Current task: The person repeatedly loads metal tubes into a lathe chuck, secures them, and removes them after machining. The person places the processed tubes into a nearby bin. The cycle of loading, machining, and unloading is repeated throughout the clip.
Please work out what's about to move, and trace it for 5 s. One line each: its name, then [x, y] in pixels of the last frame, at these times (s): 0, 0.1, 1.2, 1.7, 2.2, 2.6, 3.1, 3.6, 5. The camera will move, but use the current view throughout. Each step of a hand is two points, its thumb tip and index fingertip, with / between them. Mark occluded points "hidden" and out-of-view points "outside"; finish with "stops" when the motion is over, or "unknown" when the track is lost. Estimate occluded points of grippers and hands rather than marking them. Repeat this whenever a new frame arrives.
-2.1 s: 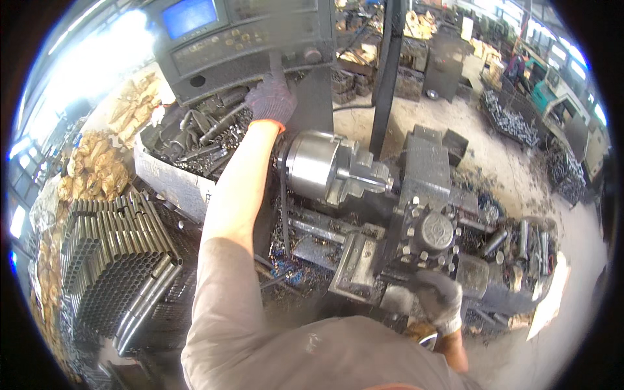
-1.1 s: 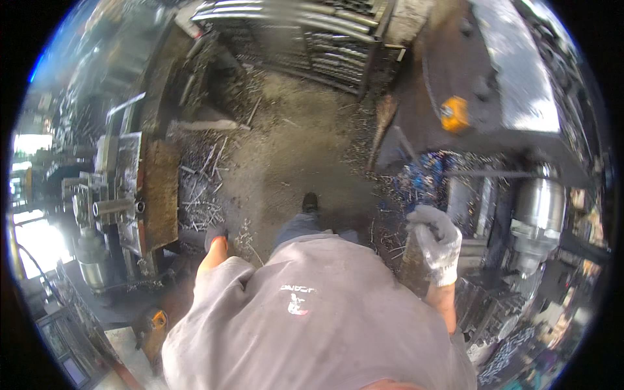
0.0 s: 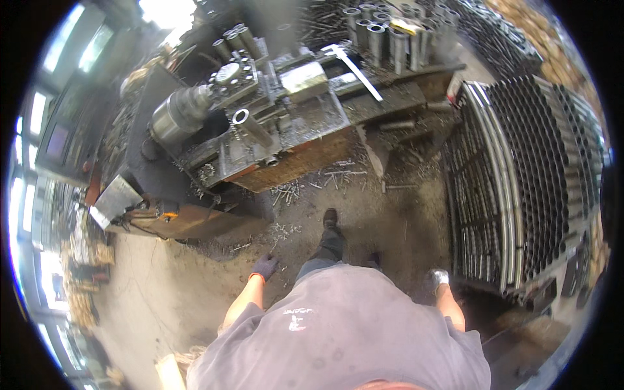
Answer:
steel tube: [253, 128] [253, 128] [253, 128] [253, 128] [253, 128] [253, 128] [253, 128] [253, 128] [245, 89]
steel tube: hidden hidden [212, 91] [212, 91] [212, 91] [212, 91] [218, 89] [257, 56] hidden
left hand: [276, 256]/[274, 259] [259, 251]/[261, 255] [174, 236]/[182, 235] [270, 256]/[266, 254] [258, 257]/[260, 257] [269, 262]/[267, 261] [267, 256]/[265, 253] [255, 248]/[256, 248] [185, 251]/[194, 246]
right hand: [427, 280]/[429, 279] [428, 268]/[429, 265] [264, 73]/[253, 68] [221, 109]/[225, 108] [204, 56]/[203, 51] [236, 81]/[230, 80] [234, 99]/[241, 100] [274, 67]/[276, 61] [259, 88]/[262, 81]

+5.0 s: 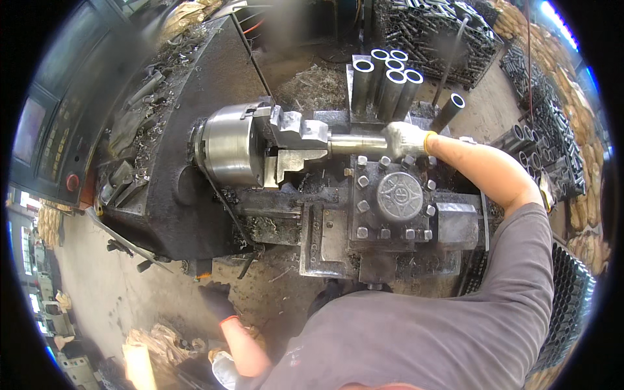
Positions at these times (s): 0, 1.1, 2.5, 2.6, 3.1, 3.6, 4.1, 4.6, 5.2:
steel tube: [363, 144] [336, 136] hidden hidden hidden hidden hidden hidden hidden
steel tube: hidden [484, 130] outside outside outside stops
left hand: [200, 286]/[213, 285] [106, 155]/[84, 143] outside outside [416, 388]/[426, 386] outside outside outside outside
right hand: [384, 159]/[388, 146] [466, 143]/[476, 125] outside outside outside outside outside outside outside

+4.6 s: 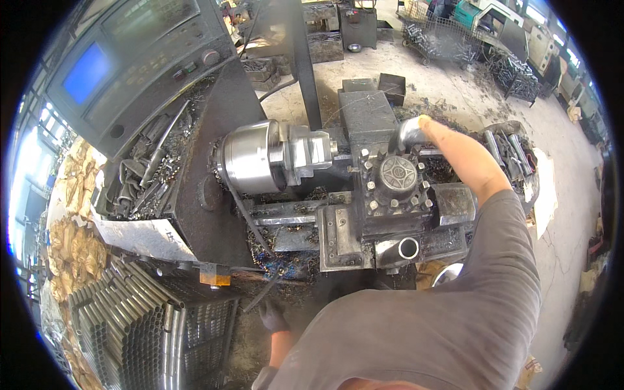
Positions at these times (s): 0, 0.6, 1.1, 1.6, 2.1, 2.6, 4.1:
steel tube: [399, 253] [399, 253] [399, 253] [399, 253] [396, 239] [355, 147] [334, 145]
short machined steel tube: [333, 147] hidden hidden [481, 277] hidden hidden hidden
left hand: [271, 299]/[269, 296] [337, 170]/[336, 137] [338, 164]/[335, 138] [337, 153]/[334, 132] [318, 183]/[317, 163] [207, 294]/[218, 284] [200, 96]/[174, 74]
right hand: [404, 137]/[405, 136] [336, 161]/[340, 155] [361, 161]/[366, 156] [474, 278]/[474, 280] [393, 251]/[392, 225] [387, 148]/[384, 146] [424, 230]/[417, 214]

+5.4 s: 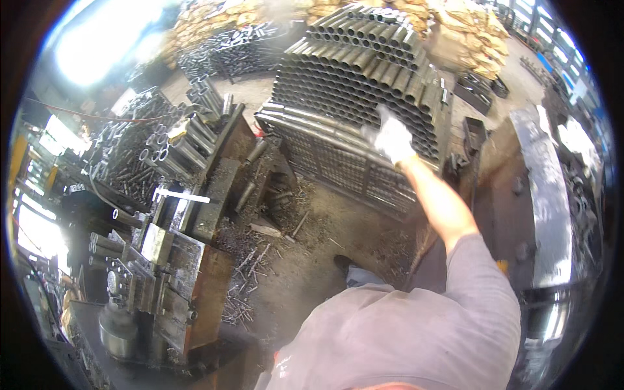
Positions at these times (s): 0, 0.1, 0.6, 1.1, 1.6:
pair of steel tubes: hidden hidden hidden [354, 108] [225, 272]
left hand: [288, 346]/[287, 344] [293, 342]/[291, 340] [291, 301]/[289, 305] [209, 389]/outside outside
right hand: [364, 131]/[383, 107] [356, 91]/[376, 74] [355, 63]/[363, 63] [371, 112]/[361, 114] [243, 282]/[233, 271]

